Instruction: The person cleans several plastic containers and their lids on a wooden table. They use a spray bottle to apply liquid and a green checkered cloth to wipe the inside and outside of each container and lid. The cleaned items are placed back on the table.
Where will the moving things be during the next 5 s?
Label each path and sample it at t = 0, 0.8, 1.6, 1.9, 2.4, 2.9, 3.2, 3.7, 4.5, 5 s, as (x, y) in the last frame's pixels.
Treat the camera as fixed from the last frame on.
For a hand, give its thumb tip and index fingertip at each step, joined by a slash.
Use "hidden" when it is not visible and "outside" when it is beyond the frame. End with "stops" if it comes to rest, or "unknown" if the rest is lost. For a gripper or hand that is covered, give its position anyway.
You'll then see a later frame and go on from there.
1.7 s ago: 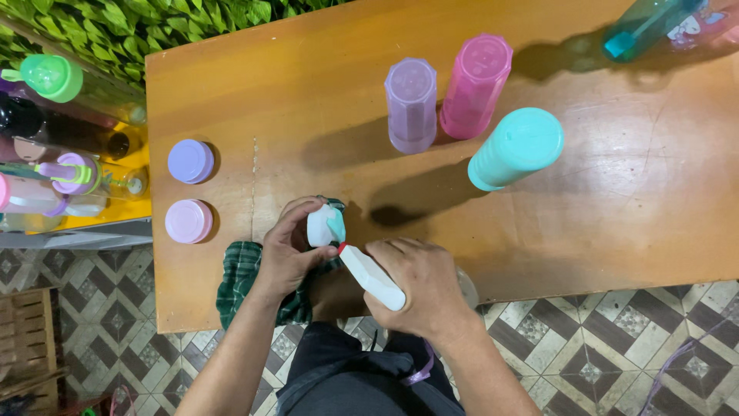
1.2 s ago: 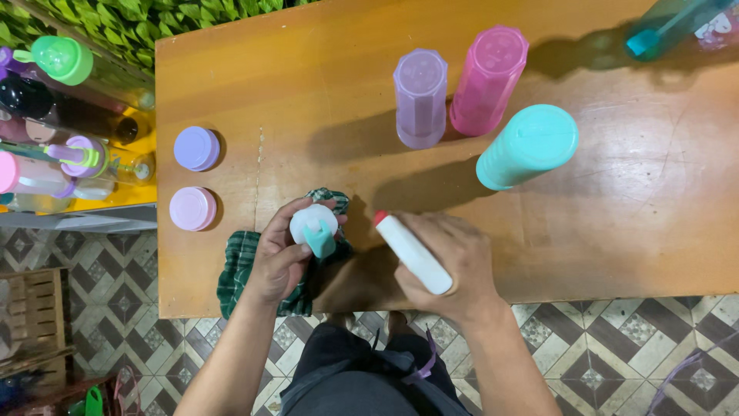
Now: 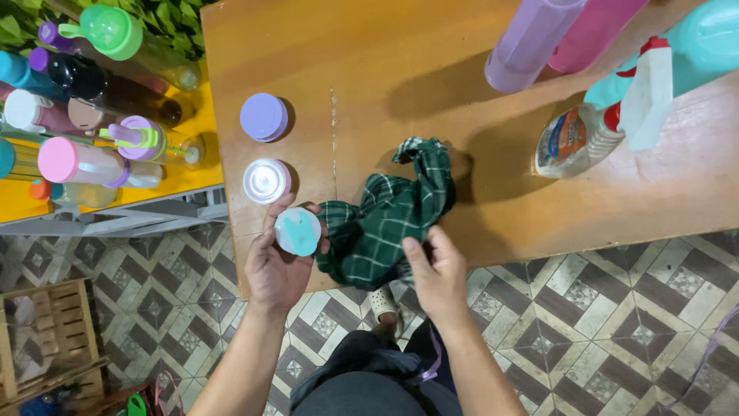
white lid with teal flip cap: (298, 231) hidden (423, 250) (381, 253) (327, 257) (320, 253) (362, 258) (387, 268) (344, 262) (370, 261)
green checkered cloth: (387, 220) (430, 259) (674, 185) (614, 206) (504, 277) (443, 283) (620, 271) outside (448, 260) (591, 208)
left hand: (267, 229)/(289, 195) (308, 242)/(332, 229) (383, 244)/(409, 223) (336, 242)/(373, 223) (293, 241)/(332, 230) (292, 239)/(330, 234) (337, 235)/(370, 231) (360, 256)/(398, 246) (312, 235)/(347, 237) (333, 235)/(366, 232)
right hand: (393, 245)/(401, 244) (350, 285)/(338, 261) (461, 248)/(455, 223) (427, 270)/(412, 241) (356, 276)/(349, 252) (355, 314)/(333, 303) (403, 307)/(397, 292) (437, 307)/(433, 293) (418, 223)/(405, 219) (392, 260)/(398, 237)

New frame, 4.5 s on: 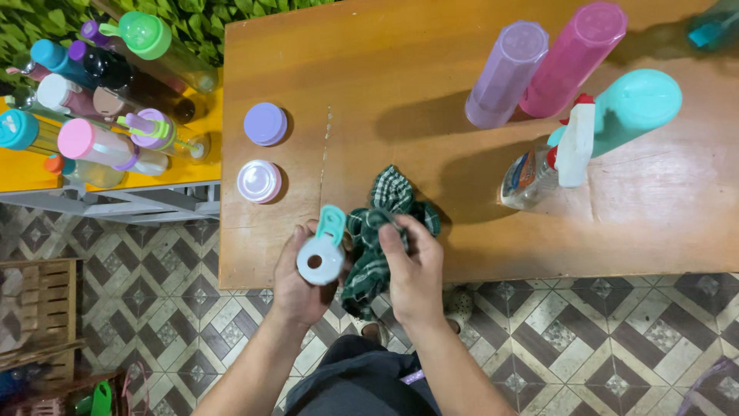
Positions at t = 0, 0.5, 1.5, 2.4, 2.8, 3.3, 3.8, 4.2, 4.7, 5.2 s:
white lid with teal flip cap: (321, 257) (343, 258) (310, 246) (246, 249) (292, 217) (373, 205) (335, 186) (291, 184) (305, 180) (371, 178)
green checkered cloth: (379, 237) (403, 211) (387, 209) (337, 217) (366, 210) (400, 203) (383, 162) (348, 165) (373, 156) (403, 178)
left hand: (296, 227)/(328, 234) (313, 228)/(344, 232) (279, 218)/(315, 221) (213, 227)/(243, 227) (260, 220)/(281, 196) (394, 214)/(375, 193) (345, 205)/(334, 176) (267, 193)/(289, 168) (307, 199)/(306, 168) (350, 184)/(365, 170)
right hand: (388, 227)/(380, 222) (356, 252)/(364, 233) (329, 251)/(321, 236) (268, 261)/(265, 251) (321, 247)/(323, 241) (409, 216)/(406, 197) (361, 199)/(352, 178) (342, 164)/(341, 147) (324, 182)/(330, 152) (403, 187)/(401, 168)

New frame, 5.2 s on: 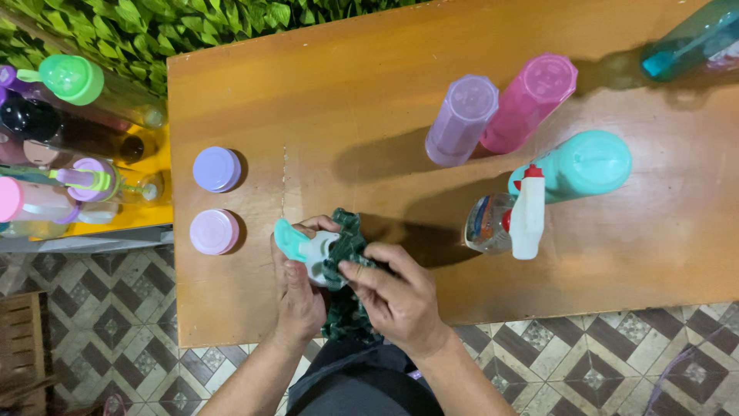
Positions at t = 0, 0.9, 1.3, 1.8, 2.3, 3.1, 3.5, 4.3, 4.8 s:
white lid with teal flip cap: (316, 254) (265, 260) (235, 257) (263, 249) (258, 249) (251, 250) (252, 265) (345, 261) (325, 264)
green checkered cloth: (345, 266) (307, 252) (306, 255) (315, 256) (322, 252) (315, 246) (297, 284) (347, 233) (362, 258)
left hand: (292, 270)/(312, 241) (236, 249)/(276, 245) (247, 259)/(254, 260) (261, 246)/(294, 257) (285, 254)/(324, 236) (244, 231)/(265, 238) (221, 242)/(248, 249) (306, 245)/(332, 258) (295, 236)/(316, 246)
right hand: (347, 272)/(341, 257) (267, 287)/(269, 269) (248, 285)/(244, 276) (295, 313)/(274, 298) (339, 298)/(317, 280) (264, 280)/(267, 262) (275, 295)/(292, 255) (361, 297)/(363, 262) (361, 266)/(361, 259)

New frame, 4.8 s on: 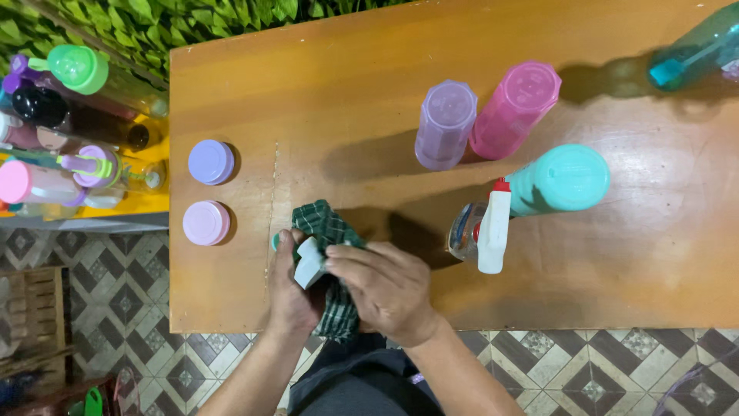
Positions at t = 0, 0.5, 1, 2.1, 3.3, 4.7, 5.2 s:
white lid with teal flip cap: (307, 261) (267, 261) (222, 268) (332, 292) (277, 274) (265, 264) (251, 162)
green checkered cloth: (331, 260) (304, 238) (290, 252) (348, 281) (314, 292) (293, 284) (323, 263)
left hand: (279, 231)/(299, 242) (262, 228)/(276, 248) (207, 235)/(225, 251) (356, 307)/(319, 248) (257, 296)/(259, 261) (232, 235)/(261, 251) (252, 153)/(247, 148)
right hand: (332, 267)/(328, 261) (281, 259)/(279, 240) (238, 267)/(242, 244) (355, 290)/(351, 268) (299, 285)/(303, 247) (252, 233)/(249, 221) (300, 219)/(303, 189)

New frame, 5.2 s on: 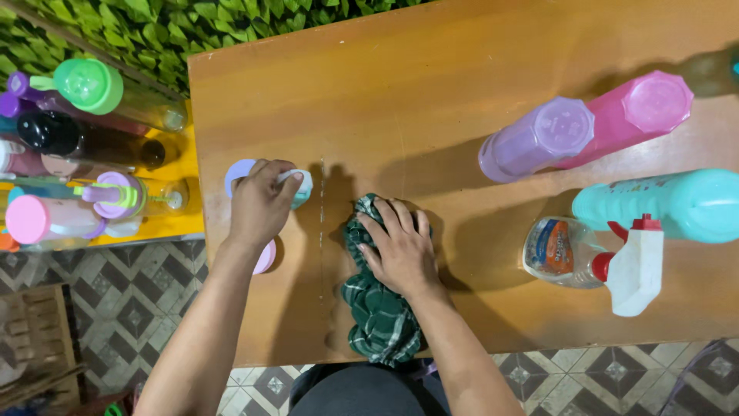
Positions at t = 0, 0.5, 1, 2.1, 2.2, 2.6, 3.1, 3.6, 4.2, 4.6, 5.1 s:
white lid with teal flip cap: (297, 187) (305, 167) (303, 174) stops
spray bottle with white and red trigger: (589, 261) (589, 261) (589, 261) (589, 261) (589, 261) (598, 271) outside outside outside (644, 412) outside
green checkered cloth: (381, 289) (379, 287) (403, 280) (457, 265) stops
translucent purple tumbler: (536, 140) (536, 140) (536, 140) (478, 164) (436, 172) (403, 243) (370, 269) (389, 298) (414, 304) (445, 308) (446, 300)
left hand: (299, 178)/(292, 173) (301, 144)/(304, 152) (326, 159)/(319, 142) (499, 199)/(469, 178) (442, 248)/(416, 233) (418, 334)/(434, 277) (338, 329)/(370, 284) (363, 356)/(382, 308) (424, 360)/(427, 306) (480, 365)/(460, 303) (477, 333)/(470, 300)
right hand: (358, 247)/(359, 215) (365, 242)/(367, 213) (402, 232)/(400, 205) (619, 342)/(733, 260) (610, 335)/(724, 251) (631, 302)/(677, 247) outside outside outside outside/(638, 402) outside

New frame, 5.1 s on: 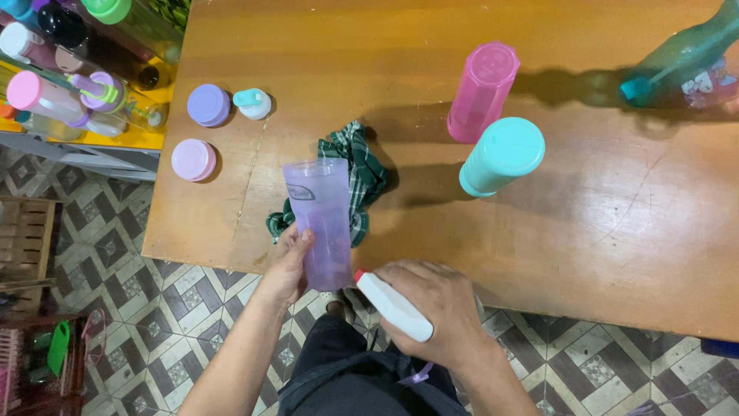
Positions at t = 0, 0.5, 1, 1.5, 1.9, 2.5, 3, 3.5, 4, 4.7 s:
spray bottle with white and red trigger: (410, 307) (437, 236) (434, 215) (425, 205) stops
green checkered cloth: (356, 176) (356, 176) (356, 176) (356, 176) (329, 203) (289, 222) (261, 237) (270, 231) (273, 235) (242, 187)
translucent purple tumbler: (321, 224) (276, 223) (228, 238) (170, 242) (155, 248) (213, 233) (211, 223) (201, 222) (189, 242) (229, 253)
left hand: (312, 228)/(329, 216) (243, 226)/(291, 217) (188, 240)/(250, 229) (134, 243)/(188, 230) (115, 253)/(169, 225) (176, 231)/(222, 216) (178, 228)/(221, 206) (164, 243)/(200, 218) (150, 248)/(185, 220) (189, 284)/(213, 233)
right hand: (387, 311)/(378, 277) (418, 223)/(434, 195) (409, 202)/(453, 170) (294, 282)/(286, 267) (314, 226)/(316, 221) (276, 196)/(291, 200) (238, 289)/(220, 270) (177, 242)/(184, 202) (231, 242)/(221, 225) (188, 291)/(204, 252)

